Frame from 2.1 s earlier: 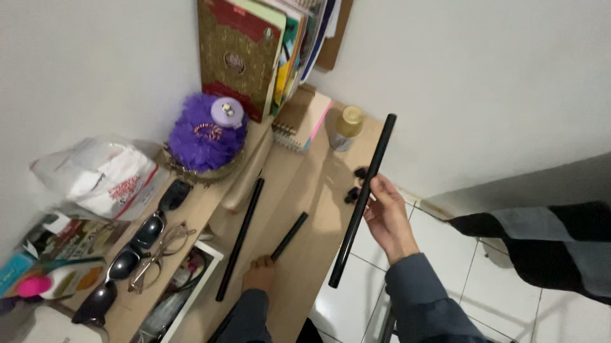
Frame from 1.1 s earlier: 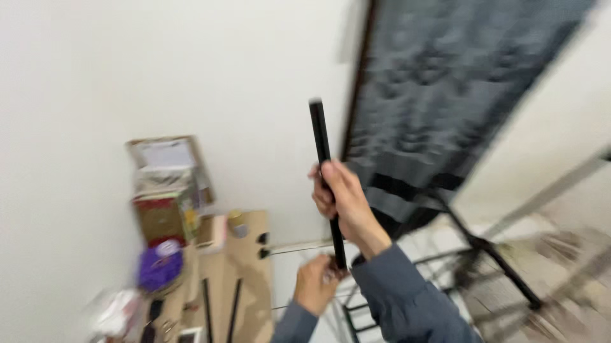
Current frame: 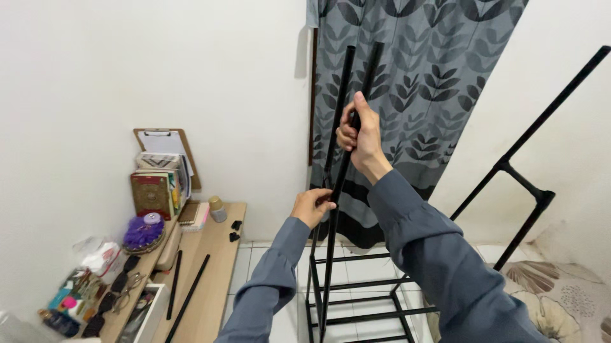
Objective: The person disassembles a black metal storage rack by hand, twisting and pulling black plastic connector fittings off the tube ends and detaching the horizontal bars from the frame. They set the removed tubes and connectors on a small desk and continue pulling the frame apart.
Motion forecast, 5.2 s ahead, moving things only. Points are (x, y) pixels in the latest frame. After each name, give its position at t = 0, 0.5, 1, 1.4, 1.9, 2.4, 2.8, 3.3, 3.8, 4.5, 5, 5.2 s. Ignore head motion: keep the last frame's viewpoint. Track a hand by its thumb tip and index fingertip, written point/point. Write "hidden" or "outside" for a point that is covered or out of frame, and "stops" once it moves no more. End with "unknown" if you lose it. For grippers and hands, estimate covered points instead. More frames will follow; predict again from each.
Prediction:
short black metal tube: (356, 122) (332, 128) (340, 131) (341, 135) (346, 132) (342, 131) (343, 131) (339, 127) (339, 123) (338, 137) stops
left hand: (335, 206)/(330, 192) (334, 210)/(330, 197) (339, 208)/(332, 202) (339, 207)/(335, 196) (337, 204)/(344, 192) (344, 197)/(344, 201) (351, 196)/(349, 203) (337, 199)/(346, 195) (354, 138)/(351, 145) (345, 145)/(344, 150) (346, 116)/(342, 131) (345, 119)/(334, 135)
right hand: (361, 94)/(349, 121) (334, 108)/(324, 101) (341, 106)/(338, 79) (331, 114)/(340, 102) (336, 99)/(350, 89) (340, 85)/(335, 72) (335, 87)/(339, 80) (340, 77)/(332, 63) (340, 75)/(343, 79) (363, 108)/(345, 107) (315, 189)/(316, 187) (318, 185)/(316, 184)

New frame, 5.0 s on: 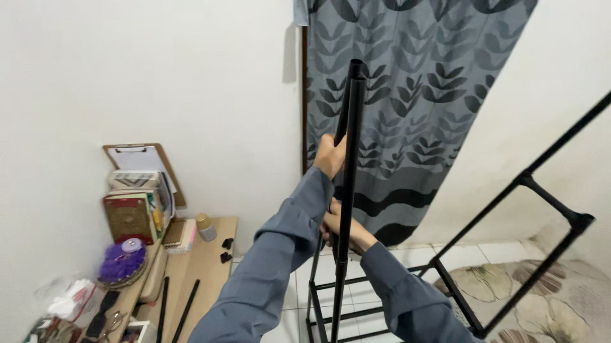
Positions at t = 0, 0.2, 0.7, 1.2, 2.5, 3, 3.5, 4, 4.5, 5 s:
short black metal tube: (350, 167) (350, 167) (357, 172) (369, 166) (349, 172) (353, 177) (352, 165) (365, 165) (360, 154) (371, 143)
left hand: (353, 131)/(348, 150) (352, 136)/(340, 154) (363, 245)/(352, 238) (373, 243)/(361, 256) (360, 237)/(354, 249) (358, 266)/(329, 239) (353, 248)/(342, 231) (359, 248)/(353, 241) (361, 240)/(354, 234) (362, 238)/(351, 226)
right hand: (318, 215)/(318, 210) (321, 210)/(319, 208) (312, 191)/(320, 199) (303, 195)/(317, 206) (302, 189)/(305, 186) (367, 190)/(348, 173) (348, 191)/(344, 206) (387, 155)/(353, 173) (360, 116)/(359, 132) (368, 121)/(363, 133)

